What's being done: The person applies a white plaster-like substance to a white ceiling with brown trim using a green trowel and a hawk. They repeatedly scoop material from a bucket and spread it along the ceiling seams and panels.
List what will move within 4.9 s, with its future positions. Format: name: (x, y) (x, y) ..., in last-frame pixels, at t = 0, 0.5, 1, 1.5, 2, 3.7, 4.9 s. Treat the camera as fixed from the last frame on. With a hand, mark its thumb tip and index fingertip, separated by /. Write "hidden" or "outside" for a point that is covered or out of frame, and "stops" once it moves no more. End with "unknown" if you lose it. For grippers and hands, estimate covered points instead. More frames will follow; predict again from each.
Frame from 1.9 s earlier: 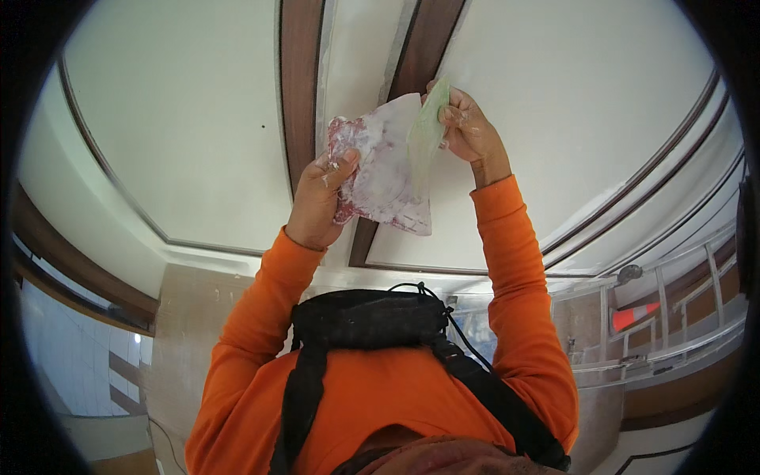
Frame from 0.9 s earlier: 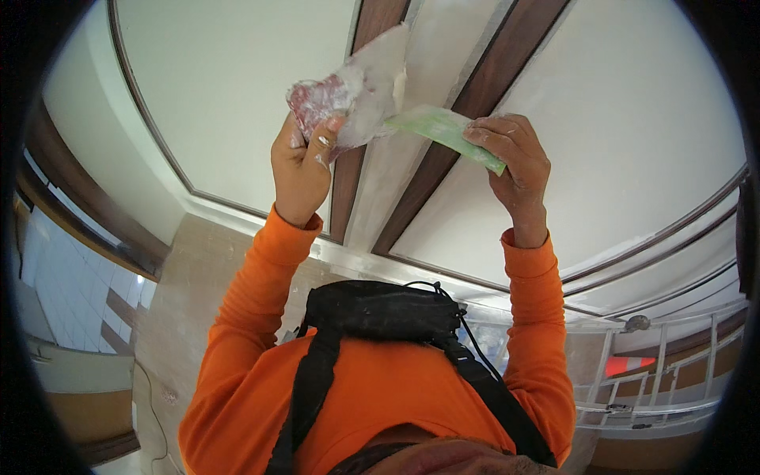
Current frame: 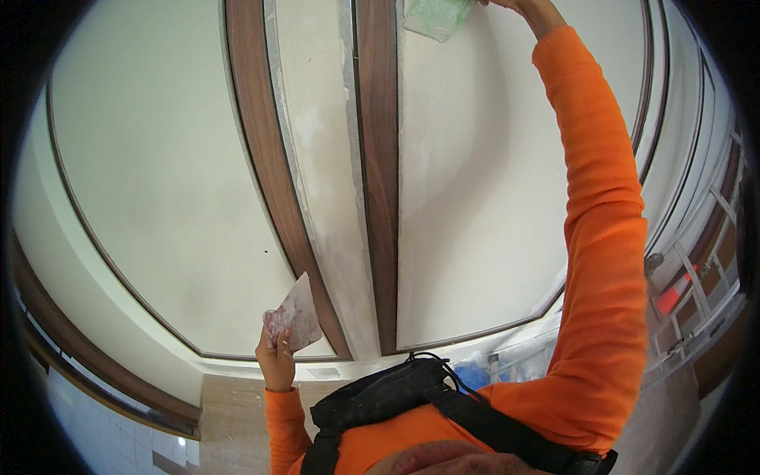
red plaster-covered scraper (hawk): (294, 316) (295, 331) (292, 333) (293, 332) (296, 330) (291, 345) (289, 343)
green plastic trowel: (437, 17) (431, 29) (436, 29) (436, 35) (407, 25) (413, 234) (419, 161)
left hand: (282, 333)/(275, 315) (285, 346)/(276, 331) (284, 348)/(276, 334) (284, 346)/(278, 331) (289, 345)/(281, 329) (278, 358)/(274, 339) (277, 356)/(272, 339)
right hand: outside outside outside (452, 14)/(446, 4) outside (423, 234)/(425, 223) (434, 161)/(436, 146)

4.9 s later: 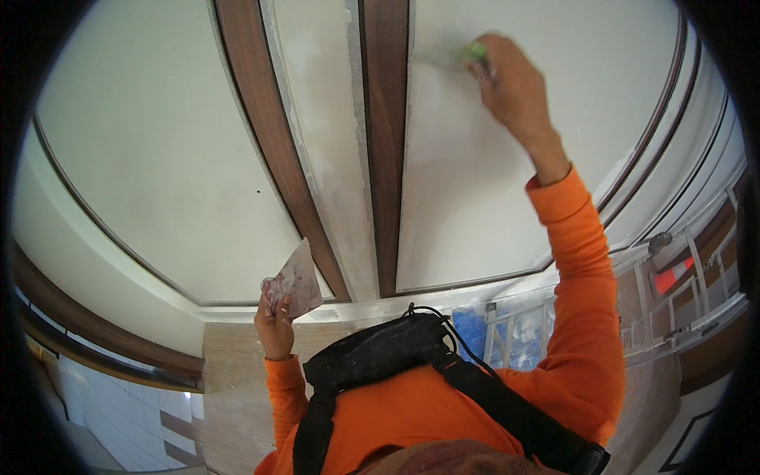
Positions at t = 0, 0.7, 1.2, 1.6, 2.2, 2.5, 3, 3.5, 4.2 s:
red plaster-covered scraper (hawk): (293, 283) (299, 279) (297, 282) (301, 277) (296, 290) (297, 289) (298, 286) (304, 277) (382, 233)
green plastic trowel: (454, 55) (459, 2) outside (447, 23) (426, 160) (439, 75) hidden hidden (434, 170)
left hand: (280, 299)/(273, 280) (289, 295)/(282, 279) (288, 297)/(278, 279) (279, 303)/(269, 284) (283, 302)/(274, 284) (284, 303)/(275, 285) (287, 300)/(279, 283) (295, 291)/(290, 276) (342, 232)/(354, 211)
right hand: (474, 56)/(477, 38) outside unknown

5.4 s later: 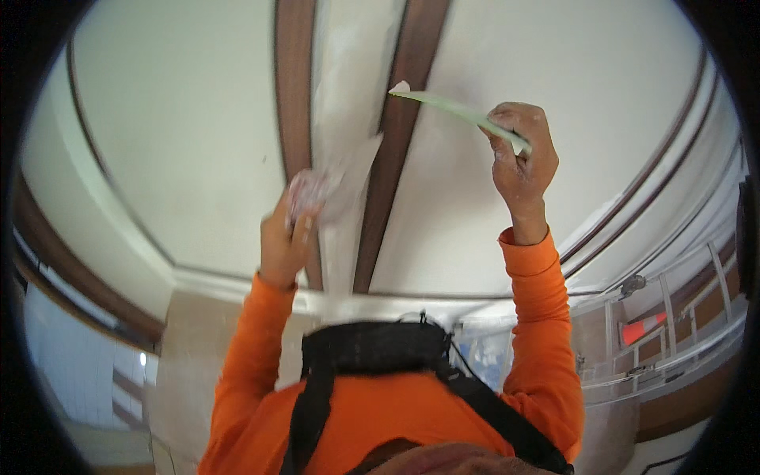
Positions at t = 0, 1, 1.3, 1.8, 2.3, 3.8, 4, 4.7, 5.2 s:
red plaster-covered scraper (hawk): (332, 188) (306, 217) (328, 222) (329, 230) (321, 229) (317, 243) stops
green plastic trowel: (460, 113) outside outside outside outside outside outside outside outside
left hand: (305, 208)/(300, 179) (292, 231)/(288, 215) (315, 236)/(308, 218) (320, 242)/(310, 224) (312, 243)/(300, 226) (310, 254)/(301, 238) stops
right hand: (490, 120)/(499, 111) outside outside unknown

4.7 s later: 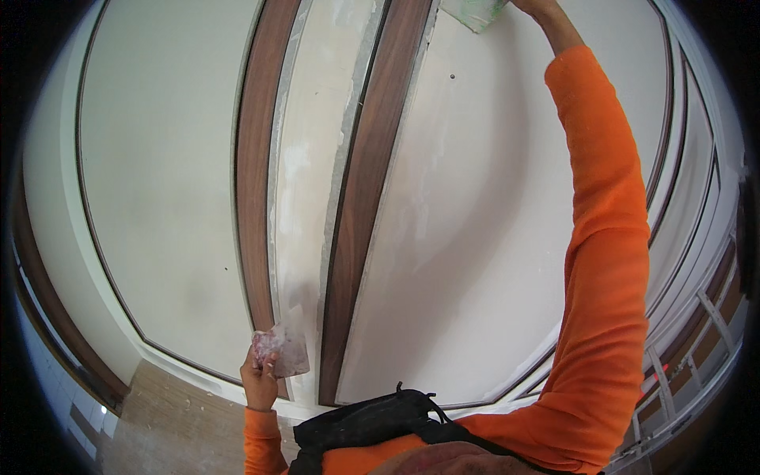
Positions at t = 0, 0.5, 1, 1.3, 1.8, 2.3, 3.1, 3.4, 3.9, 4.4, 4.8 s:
red plaster-covered scraper (hawk): (281, 347) (278, 347) (317, 271) (305, 284) (286, 313) (309, 318) (312, 340) (261, 299) (296, 308) (276, 355) (282, 349)
green plastic trowel: (474, 12) (494, 13) (374, 264) (361, 300) (383, 303) (359, 289) (377, 311) (368, 319) (366, 270) (458, 78) (455, 67)
left hand: (271, 353)/(265, 338) (267, 354)/(262, 340) (296, 285)/(304, 266) (292, 292)/(305, 278) (264, 317)/(276, 302) (283, 319)/(295, 305) (285, 334)/(295, 319) (253, 310)/(249, 299) (285, 328)/(274, 306) (267, 364)/(259, 347) (272, 362)/(262, 342)
right hand: outside outside (398, 279)/(394, 266) (387, 315)/(383, 304) (407, 308)/(400, 301) (378, 298)/(373, 290) (386, 292)/(382, 289) (396, 307)/(386, 304) (394, 266)/(392, 261) (482, 80)/(480, 81) (478, 69)/(476, 71)

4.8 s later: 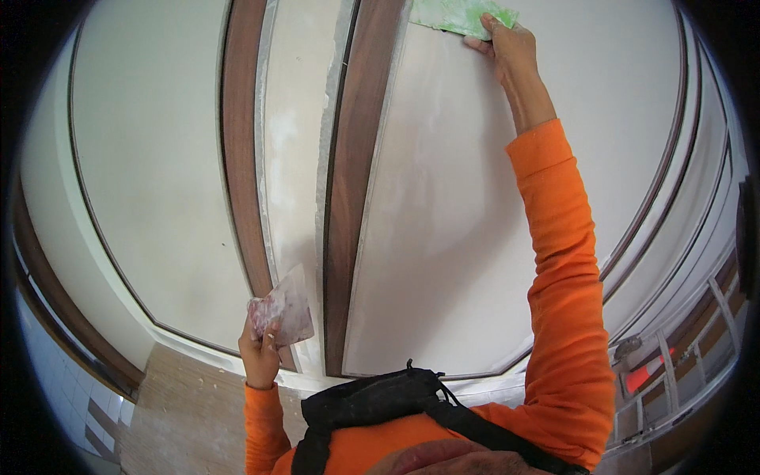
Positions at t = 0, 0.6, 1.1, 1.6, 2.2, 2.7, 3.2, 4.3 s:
red plaster-covered scraper (hawk): (283, 310) (284, 308) (303, 309) (291, 310) (273, 348) (247, 445) outside (319, 472)
green plastic trowel: (461, 15) (450, 1) hidden hidden (384, 298) (382, 434) (358, 453) (340, 448)
left hand: (272, 324)/(263, 304) (282, 321)/(272, 300) (291, 321)/(280, 300) (275, 326)/(268, 305) (261, 355)/(252, 340) (240, 444)/(238, 443) outside (320, 474)/(318, 473)
right hand: (486, 17)/(483, 20) outside outside outside (406, 299)/(410, 289) (390, 429)/(388, 430) (364, 451)/(368, 444) (339, 453)/(341, 449)

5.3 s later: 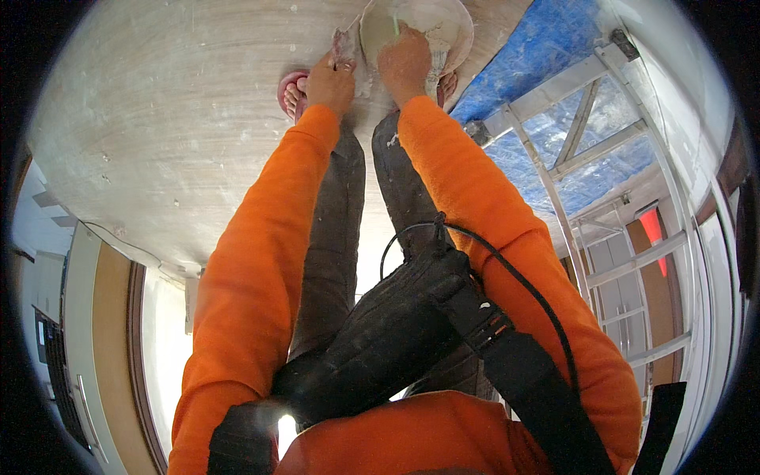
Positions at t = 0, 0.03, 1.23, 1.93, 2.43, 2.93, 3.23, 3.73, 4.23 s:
red plaster-covered scraper (hawk): (346, 50) (344, 50) (354, 46) (325, 52) (377, 69) (374, 71) (366, 59) (384, 80) (353, 66)
green plastic trowel: (395, 28) (393, 29) (399, 58) (397, 43) (455, 83) (419, 70) (435, 60) (446, 54) (474, 71)
left hand: (350, 61)/(342, 50) (349, 62)/(342, 51) (357, 57)/(352, 45) (323, 62)/(316, 54) (360, 61)/(366, 58) (360, 61)/(363, 51) (346, 60)/(347, 52) (370, 65)/(378, 57) (328, 56)/(339, 42)
right hand: (391, 41)/(400, 27) (388, 44)/(396, 29) (392, 61)/(403, 54) (399, 50)/(405, 39) (460, 110)/(463, 87) (450, 108)/(432, 78) (449, 88)/(446, 61) (465, 64)/(451, 53) (488, 78)/(487, 68)

